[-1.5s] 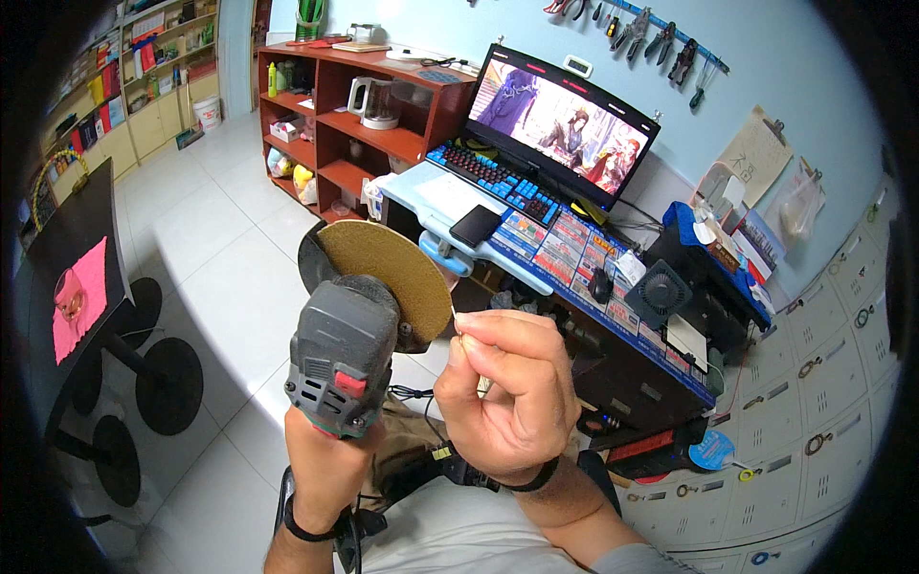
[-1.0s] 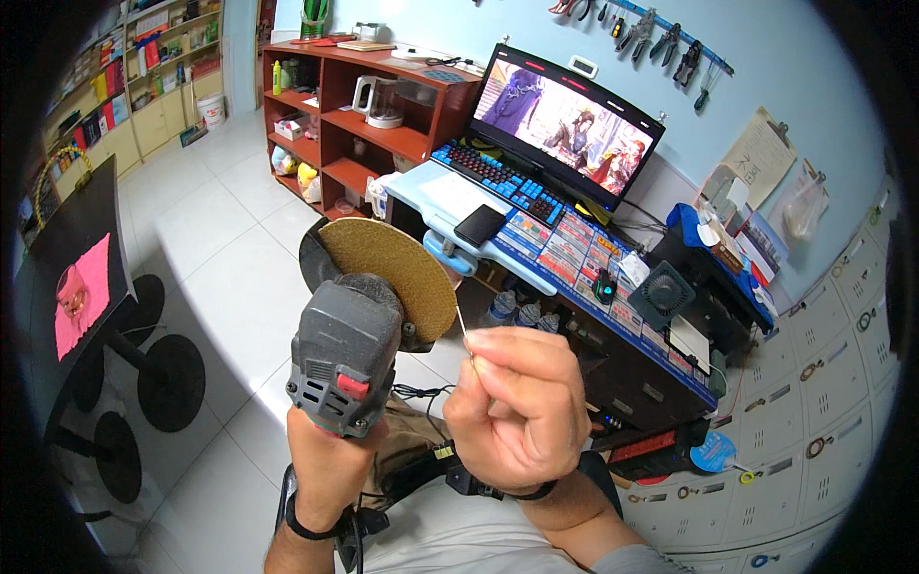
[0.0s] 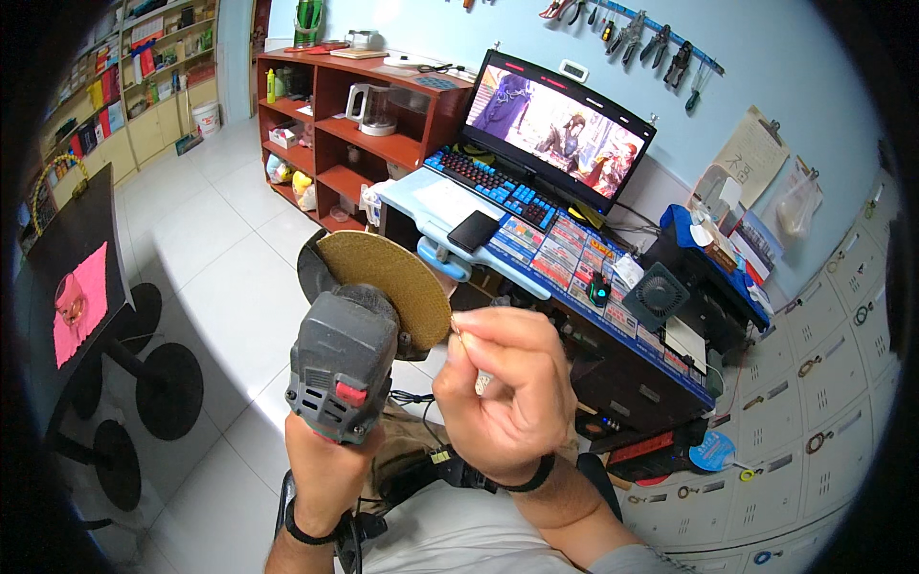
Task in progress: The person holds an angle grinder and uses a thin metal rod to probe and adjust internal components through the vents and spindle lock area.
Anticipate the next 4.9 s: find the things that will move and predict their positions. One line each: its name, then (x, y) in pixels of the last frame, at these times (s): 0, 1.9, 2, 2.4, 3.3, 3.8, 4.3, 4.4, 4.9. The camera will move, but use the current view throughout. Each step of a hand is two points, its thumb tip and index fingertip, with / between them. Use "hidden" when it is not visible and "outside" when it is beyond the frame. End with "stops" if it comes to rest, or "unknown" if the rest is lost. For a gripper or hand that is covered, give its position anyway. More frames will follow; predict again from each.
green and black angle grinder: (349, 349) (353, 347) (355, 346) (348, 344) (351, 349) (354, 348) (356, 349) (354, 348) (372, 351)
thin metal rod: (457, 329) (461, 334) (463, 332) (454, 324) (458, 332) (460, 328) (460, 325) (462, 336) (493, 331)
right hand: (457, 354)/(476, 354) (456, 357)/(479, 352) (460, 351)/(480, 348) (452, 346)/(475, 342) (459, 352)/(482, 346) (455, 348)/(479, 343) (455, 347)/(480, 340) (456, 361)/(482, 354) (500, 352)/(528, 347)

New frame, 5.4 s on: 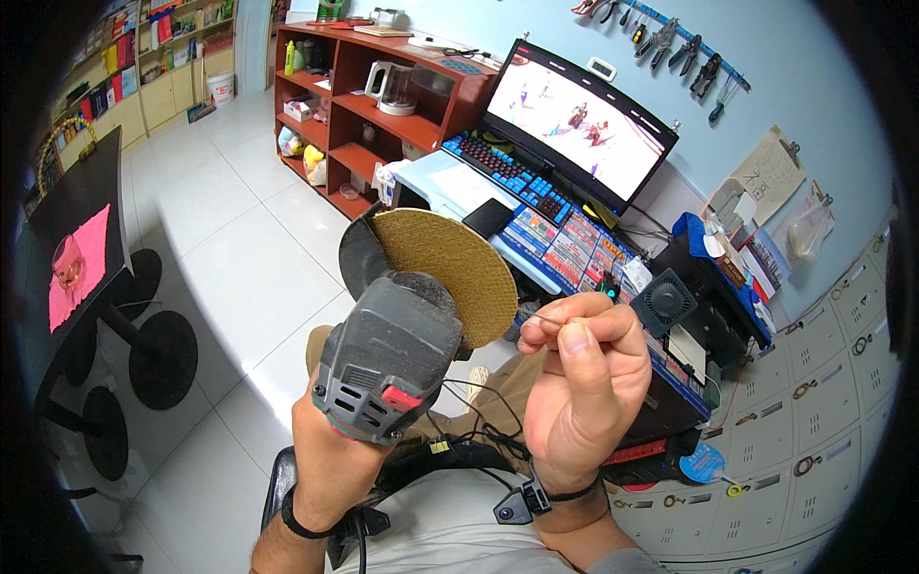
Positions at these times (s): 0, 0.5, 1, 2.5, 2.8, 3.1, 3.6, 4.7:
green and black angle grinder: (396, 342) (400, 344) (402, 344) (382, 335) (389, 335) (391, 335) (376, 332) (379, 332)
thin metal rod: (546, 320) (539, 325) (536, 327) (503, 322) (507, 318) (509, 322) (495, 318) (500, 320)
right hand: (573, 331)/(584, 332) (549, 342)/(574, 340) (531, 346)/(560, 340) (501, 345)/(522, 345) (489, 333)/(522, 331) (489, 336)/(517, 333) (488, 340)/(505, 340) (487, 341)/(513, 338)

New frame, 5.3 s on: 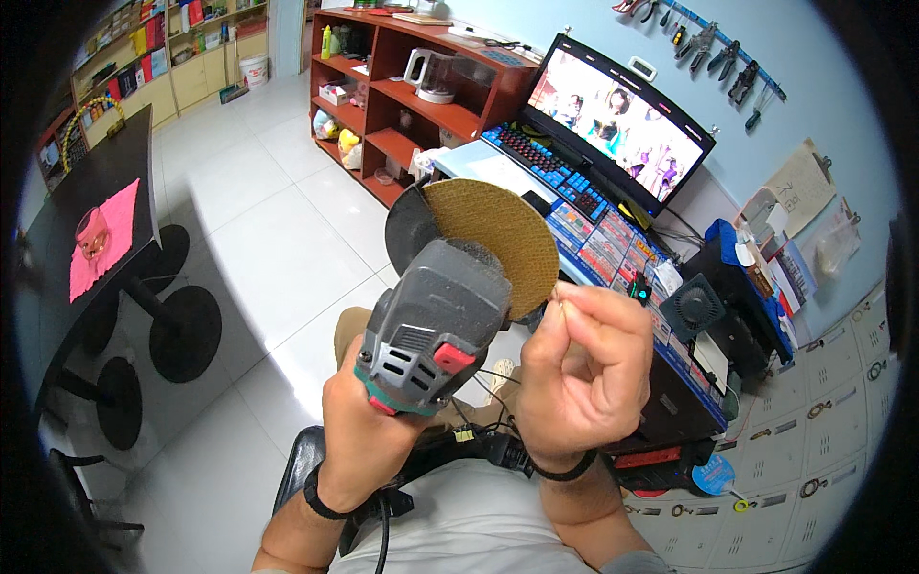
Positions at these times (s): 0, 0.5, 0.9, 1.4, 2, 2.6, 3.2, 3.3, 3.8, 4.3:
green and black angle grinder: (441, 310) (421, 310) (420, 312) (413, 315) (426, 341) (426, 339) (425, 335) (422, 334) (438, 338) (438, 338)
thin metal rod: (556, 294) (546, 306) (545, 314) (636, 315) (640, 331) (596, 337) (580, 351) (595, 349) (620, 328) (599, 339)
left hand: (442, 396)/(421, 349) (420, 397)/(414, 348) (422, 398)/(418, 355) (432, 409)/(415, 365) (430, 417)/(425, 382) (433, 419)/(429, 382) (433, 416)/(424, 370) (432, 415)/(423, 370) (453, 414)/(444, 378) (440, 422)/(434, 372)
right hand: (553, 311)/(567, 314) (531, 325)/(557, 324) (532, 325)/(555, 327) (648, 343)/(662, 343) (653, 351)/(669, 348) (580, 357)/(622, 358) (578, 373)/(614, 380) (605, 376)/(639, 379) (638, 356)/(662, 356) (597, 360)/(630, 355)

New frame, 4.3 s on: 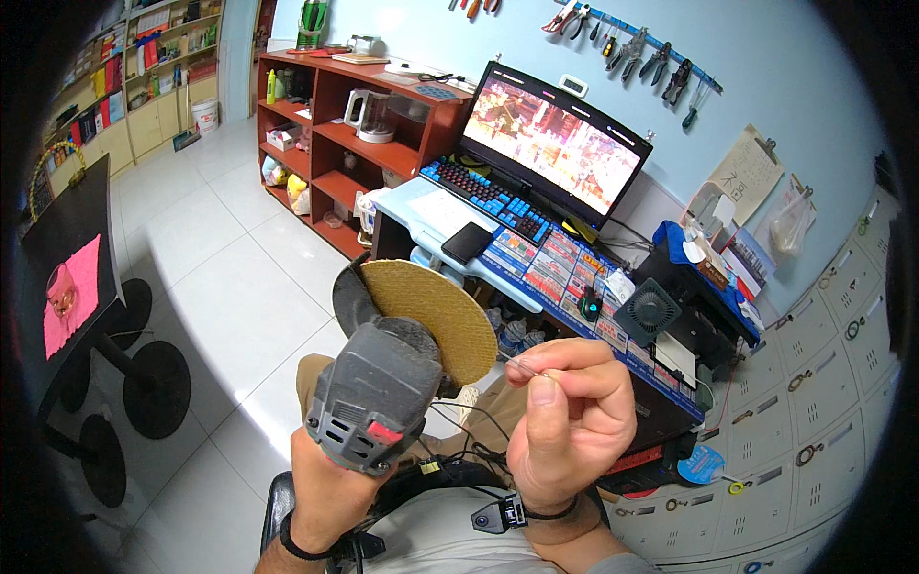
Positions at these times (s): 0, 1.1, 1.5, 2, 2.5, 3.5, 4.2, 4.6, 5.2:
green and black angle grinder: (382, 379) (385, 375) (364, 371) (360, 370) (350, 362) (359, 364) (346, 360) (248, 384) (262, 377)
thin metal rod: (521, 367) (504, 368) (484, 373) (480, 370) (467, 364) (472, 364) (463, 366) (448, 413) (348, 435)
left hand: (394, 456)/(382, 411) (403, 448)/(388, 417) (397, 448)/(381, 414) (389, 445)/(377, 412) (379, 443)/(364, 401) (377, 439)/(366, 398) (376, 435)/(364, 400) (345, 420)/(309, 386) (366, 447)/(332, 383)
right hand: (523, 387)/(553, 379) (489, 385)/(519, 379) (467, 383)/(497, 380) (470, 381)/(498, 380) (455, 378)/(479, 376) (457, 373)/(484, 375) (461, 392)/(494, 393) (487, 412)/(492, 410) (383, 426)/(380, 423)

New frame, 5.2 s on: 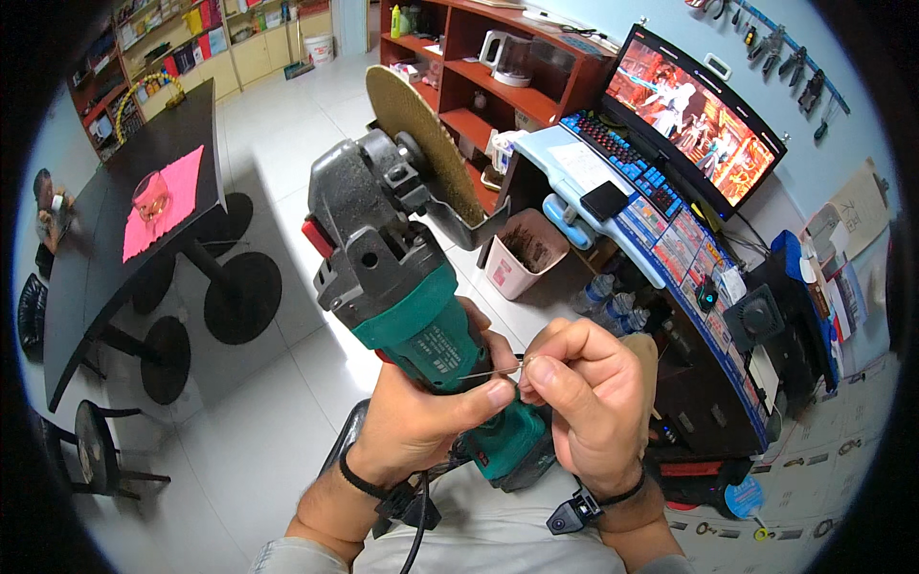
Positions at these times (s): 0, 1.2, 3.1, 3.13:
green and black angle grinder: (406, 291) (366, 297) (350, 288) (349, 288)
thin metal rod: (495, 372) (515, 368) (499, 364) (499, 365)
left hand: (515, 389)/(484, 312) (492, 375)/(461, 317) (472, 364)/(440, 299) (472, 364)/(439, 299)
right hand: (540, 368)/(533, 364) (543, 372)/(542, 360) (509, 384)/(526, 382) (509, 384)/(526, 382)

